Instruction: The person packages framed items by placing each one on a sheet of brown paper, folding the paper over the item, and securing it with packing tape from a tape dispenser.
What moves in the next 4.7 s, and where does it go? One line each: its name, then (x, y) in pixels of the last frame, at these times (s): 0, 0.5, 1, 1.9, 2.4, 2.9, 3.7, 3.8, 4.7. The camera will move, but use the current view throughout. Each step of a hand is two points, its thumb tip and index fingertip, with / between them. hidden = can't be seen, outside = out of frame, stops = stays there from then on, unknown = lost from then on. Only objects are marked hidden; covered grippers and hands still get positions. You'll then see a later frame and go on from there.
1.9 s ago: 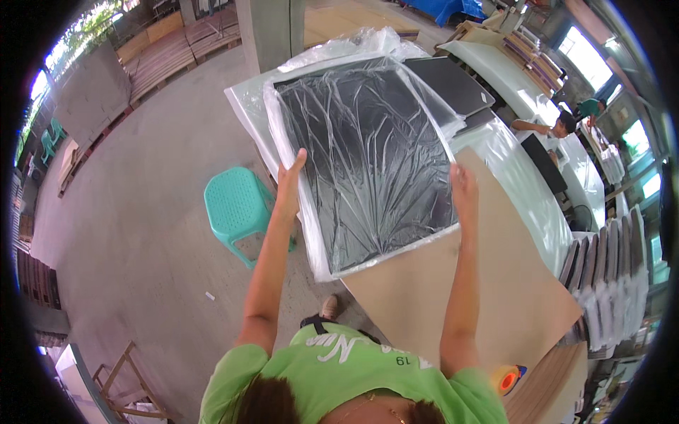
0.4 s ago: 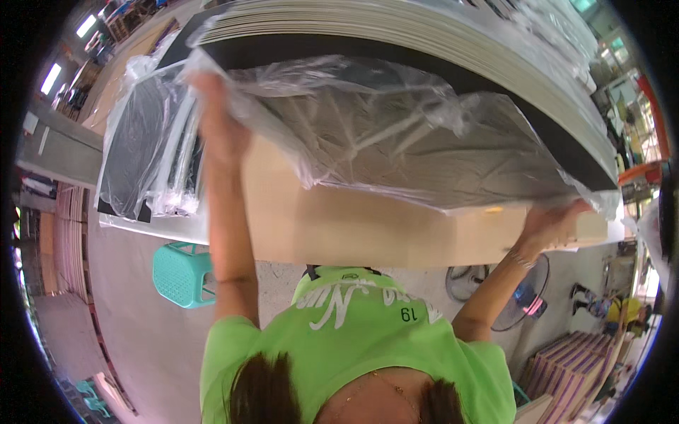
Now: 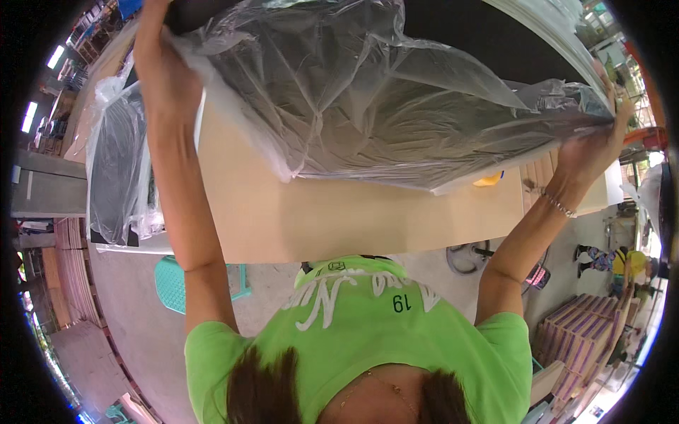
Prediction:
plastic-wrapped stack of black panels: (382, 85) (367, 83) (356, 126) (362, 132) (361, 132) (372, 124) (363, 122) stops
large brown paper sheet: (361, 217) (361, 217) (361, 217) (361, 217) (361, 217) (361, 217) (361, 217) (361, 217) (421, 149)
blue and orange tape dispenser: (488, 178) (488, 178) (488, 178) (488, 178) (488, 178) (488, 178) (500, 159) (523, 167) (579, 208)
left hand: (158, 23)/(194, 5) (278, 155)/(267, 142) (285, 140)/(274, 140) (305, 117)/(295, 125) (305, 119)/(296, 126) (308, 117)/(281, 117) (486, 229)/(487, 221) (489, 228)/(489, 222) (487, 203)/(482, 203)
right hand: (618, 114)/(592, 83) (440, 175)/(449, 164) (429, 137)/(428, 136) (421, 116)/(426, 122) (418, 116)/(424, 126) (425, 118)/(438, 118) (496, 165)/(507, 150) (517, 171)/(530, 159) (572, 206)/(582, 198)

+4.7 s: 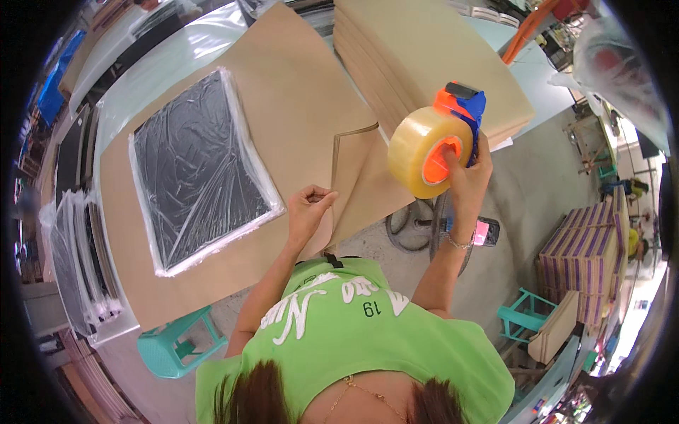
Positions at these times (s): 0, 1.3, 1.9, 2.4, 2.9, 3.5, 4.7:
plastic-wrapped stack of black panels: (197, 172) (197, 172) (197, 172) (180, 187) (179, 184) (175, 192) (175, 192)
large brown paper sheet: (249, 170) (224, 172) (206, 183) (206, 185) (196, 182) (211, 183) (205, 184)
blue and orange tape dispenser: (437, 146) (347, 145) (353, 144) stops
left hand: (334, 194)/(331, 195) (293, 247)/(292, 234) (244, 239)/(242, 234) (170, 199)/(152, 182) (172, 203)/(161, 182) (183, 178)/(159, 168) (176, 195)/(159, 182)
right hand: (448, 146)/(463, 126) (355, 142)/(368, 119) (276, 82)/(288, 75) (194, 179)/(198, 178) (181, 183)/(185, 185) (182, 203)/(185, 194) (200, 82)/(199, 65)

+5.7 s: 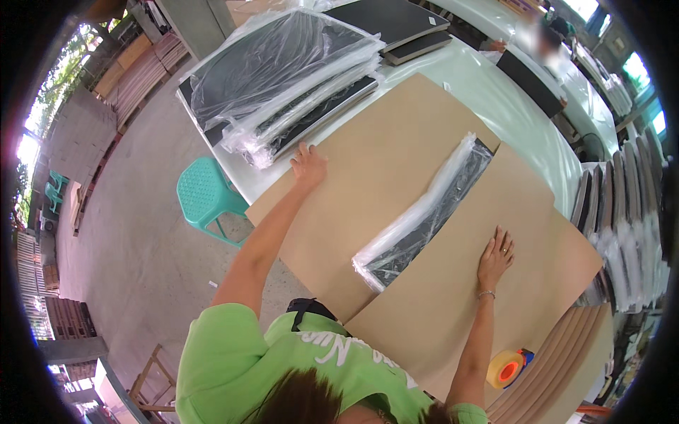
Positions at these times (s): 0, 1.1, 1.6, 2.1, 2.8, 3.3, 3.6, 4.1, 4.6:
large brown paper sheet: (430, 244) (425, 244) (428, 243) (427, 245) (428, 245) (442, 243) (454, 256) (461, 254) (469, 247)
left hand: (326, 160)/(314, 149) (324, 153)/(329, 133) (346, 153)/(344, 141) (348, 167)/(356, 130) (349, 150)/(340, 133) (441, 145)/(418, 140) (501, 239)/(485, 233) (485, 250)/(472, 251) (491, 247)/(477, 254)

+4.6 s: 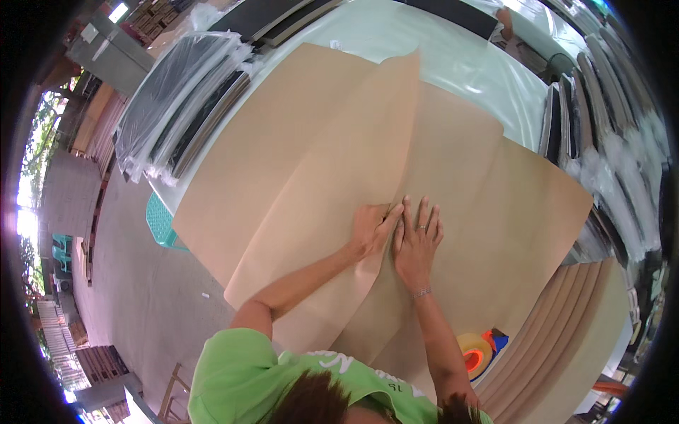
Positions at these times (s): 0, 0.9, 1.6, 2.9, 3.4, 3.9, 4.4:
large brown paper sheet: (371, 212) (371, 225) (370, 207) (357, 215) (372, 216) (376, 209) (370, 215)
blue and orange tape dispenser: (476, 354) (476, 354) (473, 349) (381, 242) (404, 214) (424, 207) (362, 312)
left hand: (400, 207)/(390, 218) (394, 209)/(393, 202) (392, 191)/(400, 182) (439, 206)/(434, 210) (458, 166)/(452, 161) (453, 158)/(467, 144) (446, 167)/(461, 168)
right hand: (403, 225)/(410, 199) (520, 304)/(535, 287) (478, 355)/(494, 347) (388, 247)/(410, 230) (412, 208)/(435, 200) (434, 179)/(440, 179) (371, 292)/(393, 287)

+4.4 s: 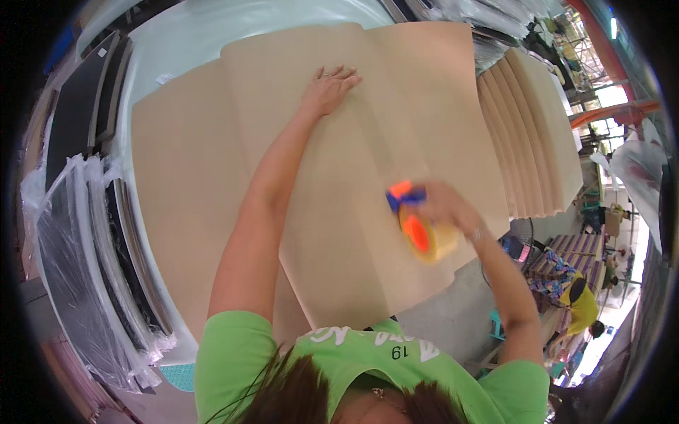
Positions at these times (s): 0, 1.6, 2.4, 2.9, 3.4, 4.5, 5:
large brown paper sheet: (329, 170) (348, 194) (352, 200) (343, 197) (347, 191) (352, 190) (346, 194)
blue and orange tape dispenser: (422, 225) (481, 176) stops
left hand: (351, 83)/(359, 76) (295, 320)/(299, 295) (288, 302)/(293, 275) (318, 311)/(297, 298) (328, 323)/(321, 296) (320, 297)/(328, 299) (335, 222)/(326, 198)
right hand: (406, 210)/(408, 193) (453, 226)/(443, 210) (433, 237)/(418, 232) (425, 252)/(431, 235) (426, 270)/(411, 257) (408, 248)/(401, 260) (387, 165)/(384, 141)

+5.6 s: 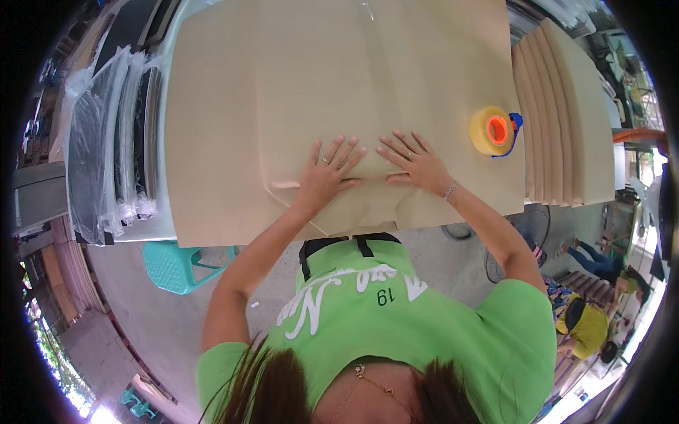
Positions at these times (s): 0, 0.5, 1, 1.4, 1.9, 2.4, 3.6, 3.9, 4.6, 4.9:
large brown paper sheet: (345, 106) (333, 103) (326, 112) (332, 114) (344, 97) (334, 97) (346, 74) (345, 74) (351, 71) (342, 70)
left hand: (357, 185)/(364, 149) (318, 186)/(312, 150) (296, 211)/(295, 191) (309, 213)/(314, 195) (300, 183)/(301, 175) (313, 168)/(305, 166) (307, 140)/(298, 147) (294, 163)/(296, 146) (304, 174)/(301, 151) (350, 172)/(340, 145)
right hand: (389, 180)/(378, 147) (367, 180)/(365, 137) (372, 178)/(366, 136) unknown

